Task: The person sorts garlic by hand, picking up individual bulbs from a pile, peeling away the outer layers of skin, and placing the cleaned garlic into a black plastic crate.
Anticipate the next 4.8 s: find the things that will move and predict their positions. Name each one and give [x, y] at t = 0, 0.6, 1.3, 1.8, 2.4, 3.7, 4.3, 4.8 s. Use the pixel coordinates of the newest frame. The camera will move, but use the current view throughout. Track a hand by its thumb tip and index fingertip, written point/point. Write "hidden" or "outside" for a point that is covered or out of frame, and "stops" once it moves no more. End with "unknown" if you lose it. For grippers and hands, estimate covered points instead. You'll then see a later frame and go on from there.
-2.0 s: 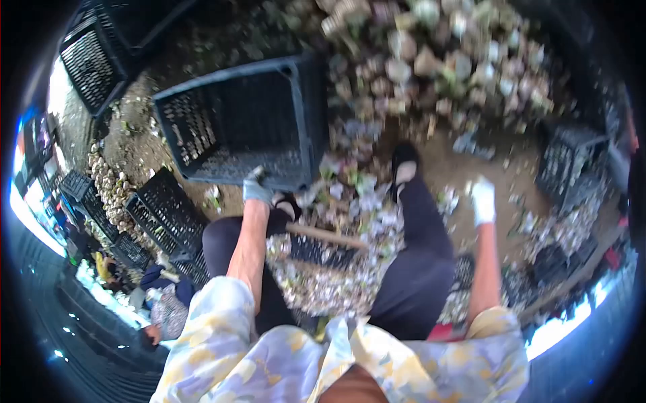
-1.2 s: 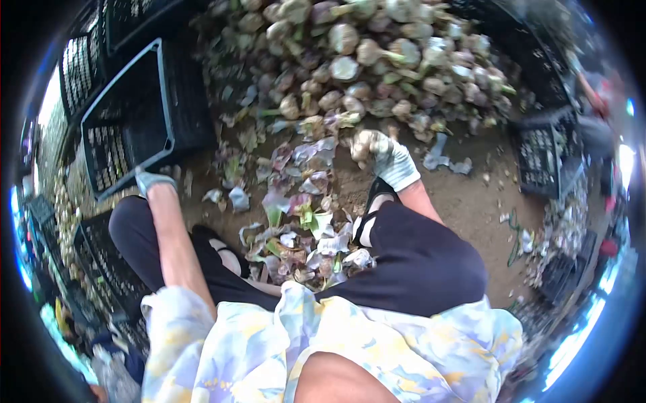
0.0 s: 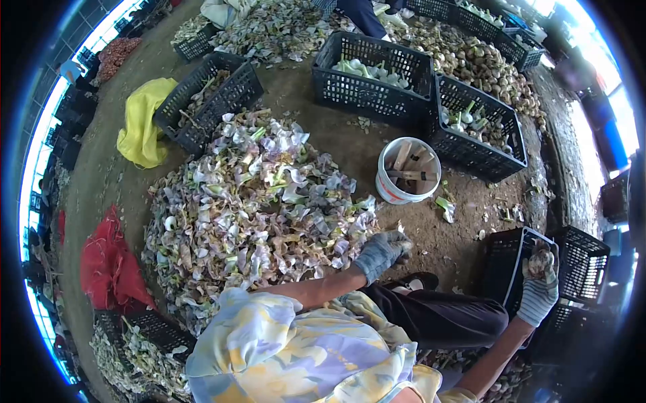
brownish garlic bulb: [539, 262] [372, 219] [173, 139] hidden hidden hidden hidden hidden
left hand: [409, 242]/[411, 243] [359, 196]/[379, 200] [162, 150]/[178, 136] [571, 277]/[559, 296] outside outside outside outside
right hand: [551, 273]/[552, 248] [389, 229]/[386, 190] [462, 180]/[455, 175] outside outside outside outside outside

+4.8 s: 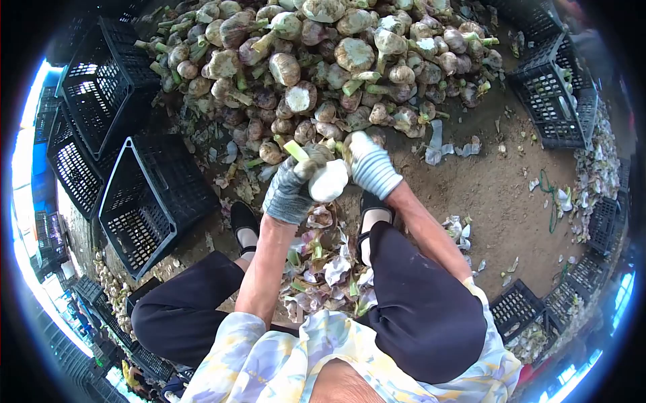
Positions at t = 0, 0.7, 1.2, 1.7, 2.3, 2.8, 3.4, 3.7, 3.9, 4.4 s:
garlic bulb with green stem: [327, 180] [294, 155] [301, 166] [277, 171] [269, 173] [286, 171] [131, 203] [114, 209] stops
purplish garlic bulb with stem: [285, 69] [285, 69] [285, 69] [285, 69] [285, 69] [285, 69] [285, 69] [276, 68] [272, 142] [306, 168]
left hand: [304, 165]/[317, 155] [274, 143]/[291, 143] [290, 152]/[285, 156] [270, 156]/[266, 163] [254, 161]/[255, 165] [301, 168]/[286, 170] [138, 213]/[143, 197] [209, 141]/[231, 138] [241, 131]/[266, 119] [279, 155]/[287, 147]
right hand: [343, 162]/[351, 152] [324, 179]/[325, 152] [329, 176]/[331, 155] [305, 179]/[308, 170] [319, 183]/[311, 175] [319, 177]/[308, 158] [298, 133]/[295, 122] [280, 79]/[284, 53] [280, 151]/[270, 122] [312, 158]/[308, 145]

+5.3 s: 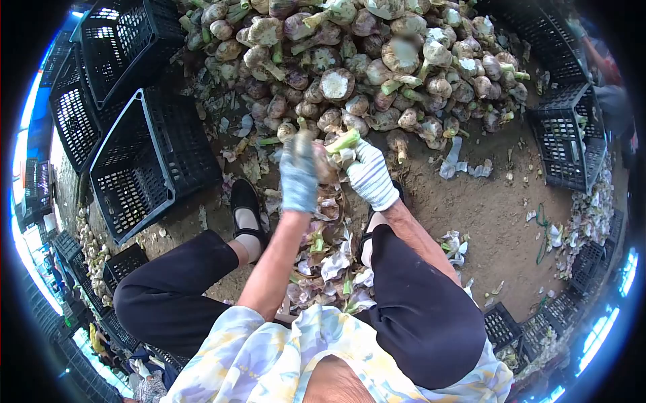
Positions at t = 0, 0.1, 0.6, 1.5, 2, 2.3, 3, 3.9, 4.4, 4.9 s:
purplish garlic bulb with stem: [322, 161] [317, 161] [330, 151] [325, 172] [333, 167] [328, 163] [321, 155] [314, 165] [292, 161] [142, 179]
large garlic bulb with stem: [400, 56] [400, 56] [400, 56] [400, 56] [400, 56] [400, 56] [400, 56] [400, 56] [400, 56] [376, 86]
left hand: [294, 134]/[308, 136] [291, 128]/[313, 139] [342, 148]/[318, 122] [315, 148]/[327, 145] [309, 135]/[325, 139] [310, 142]/[321, 143] [321, 151]/[314, 147] [291, 137]/[300, 145] [271, 137]/[286, 144] [254, 117]/[278, 121]
right hand: [341, 157]/[334, 152] [343, 154]/[336, 146] [353, 153]/[345, 146] [380, 162]/[372, 155] [359, 174]/[362, 138] [346, 193]/[337, 190] [342, 167]/[341, 151] [321, 191]/[319, 185] [340, 196]/[338, 170] [385, 60]/[401, 39]

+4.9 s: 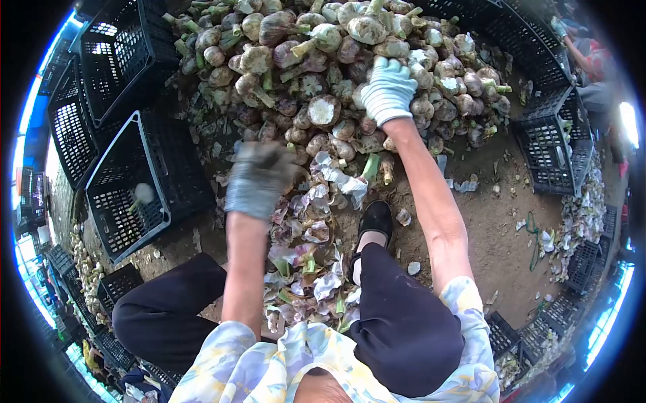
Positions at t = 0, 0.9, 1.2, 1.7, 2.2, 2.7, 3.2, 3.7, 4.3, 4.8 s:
large garlic bulb with stem: [362, 108] [314, 176] [307, 175] [311, 187] [320, 181] [321, 191] [330, 193] [319, 193] [299, 161] [315, 177]
left hand: [246, 145]/[269, 148] [324, 174]/[300, 150] [310, 168]/[297, 151] [292, 158]/[322, 166] [290, 151]/[318, 156] [294, 166]/[313, 163] [332, 183]/[330, 179] [298, 151]/[315, 152] [277, 162]/[291, 156] [290, 166]/[288, 170]
right hand: [368, 85]/[384, 64] [334, 168]/[332, 160] [335, 173]/[328, 164] [341, 182]/[333, 164] [351, 181]/[345, 164] [359, 176]/[363, 155] [347, 182]/[338, 167] [351, 193]/[340, 178] [350, 191]/[345, 163] [397, 143]/[389, 125]

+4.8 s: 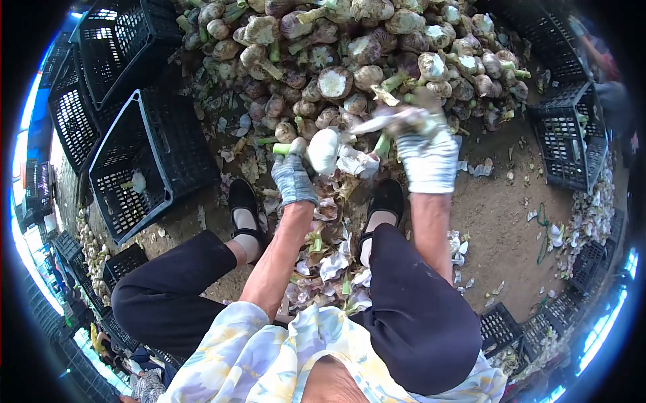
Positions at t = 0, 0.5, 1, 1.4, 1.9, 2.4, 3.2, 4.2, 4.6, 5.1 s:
large garlic bulb with stem: [324, 151] [275, 145] [130, 166] hidden hidden hidden hidden hidden hidden hidden
garlic bulb with green stem: [432, 66] [432, 66] [409, 77] [380, 109] [360, 156] [354, 154] [350, 154] [332, 165] [325, 151] [334, 152]
left hand: [298, 140]/[296, 145] [236, 129]/[256, 122] [295, 121]/[314, 121] [356, 96]/[373, 113] [352, 144]/[354, 134] [332, 134]/[342, 130] [348, 143]/[340, 126] [317, 135]/[330, 140] [300, 133]/[318, 135] [310, 134]/[321, 140]
right hand: [414, 118]/[405, 98] [362, 175]/[354, 159] [423, 67]/[430, 53] [386, 105]/[391, 96] [376, 144]/[372, 139] [371, 157]/[367, 141] [373, 160]/[365, 147] [364, 177]/[358, 148] [368, 190]/[364, 161] [390, 172]/[381, 167]

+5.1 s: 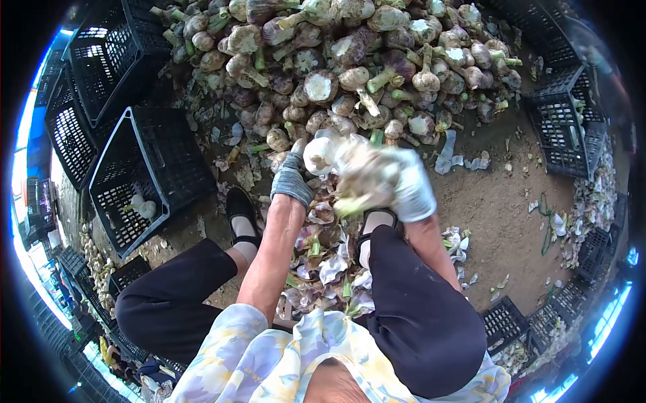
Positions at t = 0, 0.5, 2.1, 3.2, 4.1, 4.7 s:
garlic bulb with green stem: [320, 156] [327, 153] [121, 176] [121, 176] hidden hidden
small garlic bulb with stem: [426, 83] [426, 83] [409, 96] [347, 161] [335, 157] [337, 160]
left hand: [298, 139]/[311, 144] [317, 142]/[312, 145] [301, 124]/[311, 121] [328, 154]/[337, 142] [314, 135]/[338, 144] [343, 149]/[336, 137]
right hand: [376, 173]/[367, 169] [340, 172]/[344, 163] [403, 109]/[411, 91] [357, 156]/[353, 145] [363, 166]/[358, 149] [356, 169]/[354, 155]

